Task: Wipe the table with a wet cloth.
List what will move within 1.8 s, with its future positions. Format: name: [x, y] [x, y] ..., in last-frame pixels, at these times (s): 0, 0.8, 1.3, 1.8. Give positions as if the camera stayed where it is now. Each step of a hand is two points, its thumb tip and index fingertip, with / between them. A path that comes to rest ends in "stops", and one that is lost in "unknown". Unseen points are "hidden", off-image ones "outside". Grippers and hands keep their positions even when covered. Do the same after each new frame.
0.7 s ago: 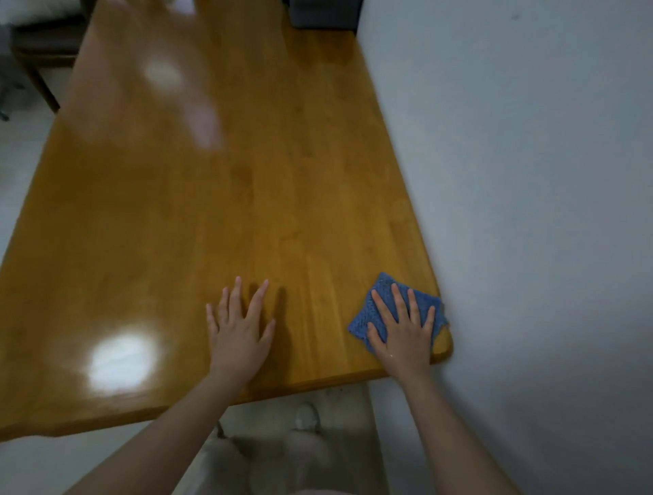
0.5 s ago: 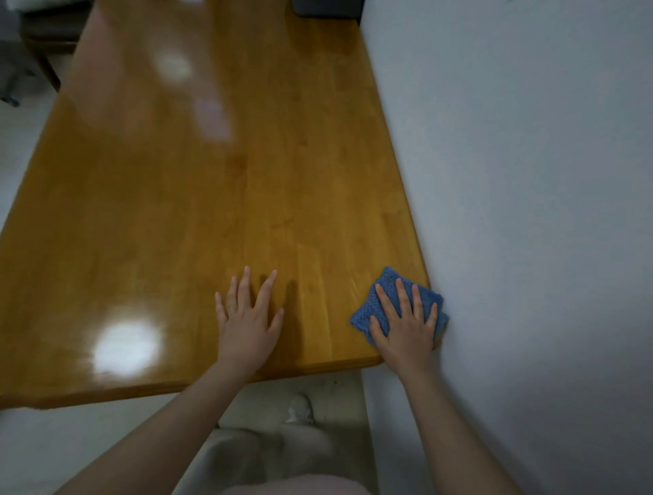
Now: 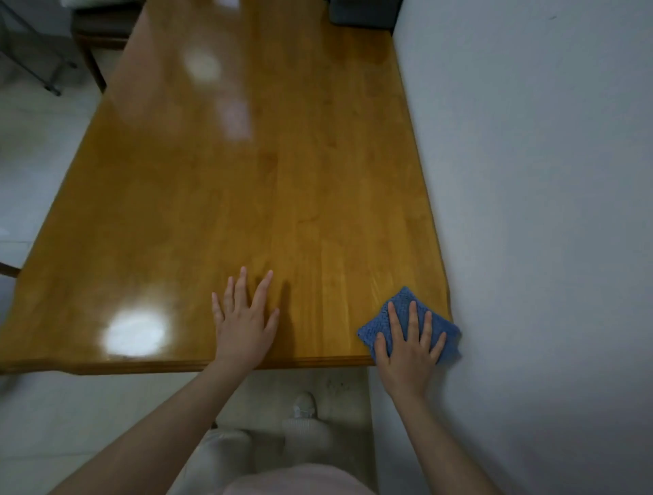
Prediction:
blue cleaning cloth: [408, 329] [163, 332] [66, 311] [49, 269]
left hand: [277, 305]/[267, 268] [56, 312]/[39, 272] outside outside
right hand: [383, 333]/[395, 306] [122, 346]/[153, 310] [20, 333]/[53, 295] [19, 271]/[45, 243]

